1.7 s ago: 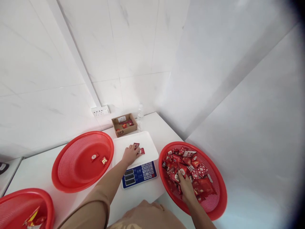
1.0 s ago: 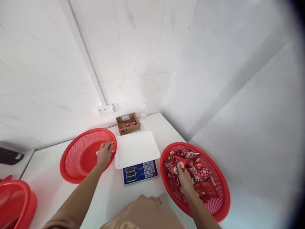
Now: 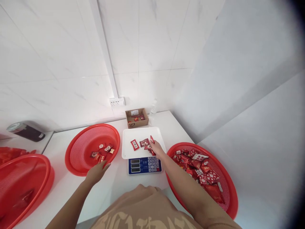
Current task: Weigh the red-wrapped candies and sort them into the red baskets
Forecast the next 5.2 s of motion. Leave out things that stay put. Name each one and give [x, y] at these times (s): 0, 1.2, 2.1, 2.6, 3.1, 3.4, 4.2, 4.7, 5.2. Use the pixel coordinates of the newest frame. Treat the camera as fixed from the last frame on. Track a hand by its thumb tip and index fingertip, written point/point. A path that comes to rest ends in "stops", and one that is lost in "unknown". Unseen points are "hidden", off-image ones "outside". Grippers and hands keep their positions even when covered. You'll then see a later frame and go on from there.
red candy with white label: hidden hidden hidden hidden hidden hidden [160, 164] [149, 149] [138, 145]
red-wrapped candy: hidden hidden hidden hidden hidden [184, 172] [161, 171] [157, 172] [184, 168]
dark red candy: hidden [147, 151] [153, 149] stops
left hand: [109, 162]/[107, 162] [131, 159]/[131, 151] [150, 149]/[149, 142] [138, 157]/[138, 149] [139, 159]/[138, 151] [140, 162]/[139, 154] [155, 168]/[155, 163] [149, 152]/[148, 152] [150, 153]/[150, 144]
right hand: [148, 140]/[149, 142] [148, 148]/[146, 138] unknown

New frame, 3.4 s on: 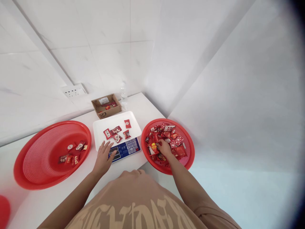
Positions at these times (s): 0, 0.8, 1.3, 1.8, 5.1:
red candy with white label: hidden [134, 146] [122, 136] [111, 134] [111, 134]
red-wrapped candy: [159, 144] [136, 152] [133, 154] [157, 142] hidden
left hand: [115, 151]/[114, 143] [129, 152]/[130, 146] [123, 139]/[122, 139] [125, 139]/[124, 130] unknown
right hand: [158, 144]/[158, 141] [136, 143]/[136, 140] [134, 150]/[135, 146] [153, 143]/[154, 139] [143, 146]/[141, 142]

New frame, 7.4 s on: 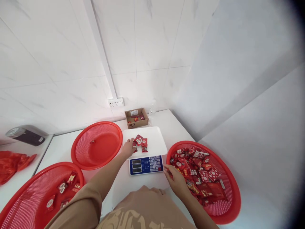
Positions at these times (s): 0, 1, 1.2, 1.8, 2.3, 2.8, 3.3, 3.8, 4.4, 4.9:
handful of red candies: [140, 143] [143, 142] [144, 142] [134, 137] [101, 146] [102, 153] stops
dark red candy: [144, 149] [144, 149] [144, 149] [144, 149] [144, 149] [144, 149] [139, 145] [94, 142] stops
left hand: [134, 148]/[134, 139] [148, 149]/[144, 138] [148, 146]/[148, 140] [134, 136]/[135, 136] [103, 143]/[103, 142] [124, 147]/[124, 140] [139, 147]/[142, 147] [107, 149]/[106, 145] [137, 156]/[139, 152] [158, 158]/[160, 154]
right hand: [165, 170]/[162, 166] [167, 171]/[164, 167] [170, 175]/[166, 171] [172, 178]/[168, 174] [164, 178]/[160, 173] [158, 188]/[156, 181] [174, 198]/[171, 189] [179, 168]/[183, 161] [184, 164]/[183, 163] [198, 159]/[195, 158]

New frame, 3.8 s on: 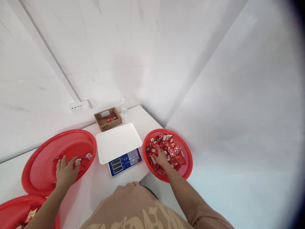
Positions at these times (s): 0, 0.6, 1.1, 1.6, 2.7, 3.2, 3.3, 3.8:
red and white candy: hidden hidden [163, 151] [153, 149] [110, 147] stops
red and yellow candy packet: hidden hidden hidden hidden [154, 153] [153, 154] [154, 154] [140, 138]
left hand: [78, 162]/[77, 158] [115, 157]/[116, 153] [135, 152]/[136, 148] [142, 154]/[142, 148] [110, 154]/[107, 152] [111, 154]/[109, 152] [112, 153]/[110, 151] [112, 149]/[110, 148]
right hand: [154, 154]/[156, 147] [157, 149]/[156, 149] [166, 142]/[164, 142] [156, 145]/[156, 141] [156, 157]/[156, 151] [156, 153]/[157, 152] [155, 153]/[156, 152] [148, 138]/[149, 135]

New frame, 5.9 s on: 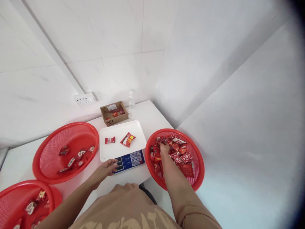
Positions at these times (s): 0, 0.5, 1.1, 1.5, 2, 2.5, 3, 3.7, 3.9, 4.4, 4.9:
pair of red candies: hidden [165, 154] [120, 150] [116, 149] stops
white and red patterned candies: hidden hidden hidden hidden hidden hidden [167, 152] [130, 163] [122, 152] [119, 143] [120, 141]
left hand: [118, 162]/[118, 161] [127, 163]/[127, 162] [118, 155]/[119, 154] [113, 157]/[110, 151] [119, 168]/[119, 165] [120, 169]/[119, 166] [119, 169]/[119, 165] [130, 161]/[132, 161] [122, 150]/[124, 151] [118, 149]/[113, 138] [128, 150]/[128, 139]
right hand: [158, 141]/[161, 141] [161, 151]/[162, 153] [129, 151]/[131, 157] [138, 150]/[138, 146] [162, 160]/[163, 153] [161, 157]/[160, 149] [166, 156]/[164, 152] [135, 169]/[135, 167] [139, 169]/[138, 167] [142, 171]/[140, 169] [144, 172]/[142, 170]

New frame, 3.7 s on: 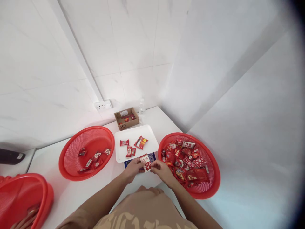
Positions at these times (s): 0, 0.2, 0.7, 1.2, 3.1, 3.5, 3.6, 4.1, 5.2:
red plastic basket: [21, 204] [21, 204] [21, 204] [21, 204] [21, 204] outside [8, 187] [76, 149] [85, 146]
red plastic basket: [87, 153] [87, 153] [87, 153] [87, 153] [82, 169] [79, 196] [23, 211] stops
white and red patterned candies: [146, 163] [138, 153] [132, 145] [134, 144] [135, 147] stops
left hand: [147, 160]/[148, 161] [138, 151]/[139, 152] [133, 151]/[127, 140] [142, 152]/[141, 141] [63, 184]/[44, 183] [58, 187]/[52, 178] [56, 188]/[52, 178] [59, 179]/[72, 167] [130, 151]/[127, 140]
right hand: [152, 168]/[152, 167] [155, 170]/[153, 167] [158, 172]/[155, 171] [159, 173]/[157, 171] [158, 167]/[161, 156] stops

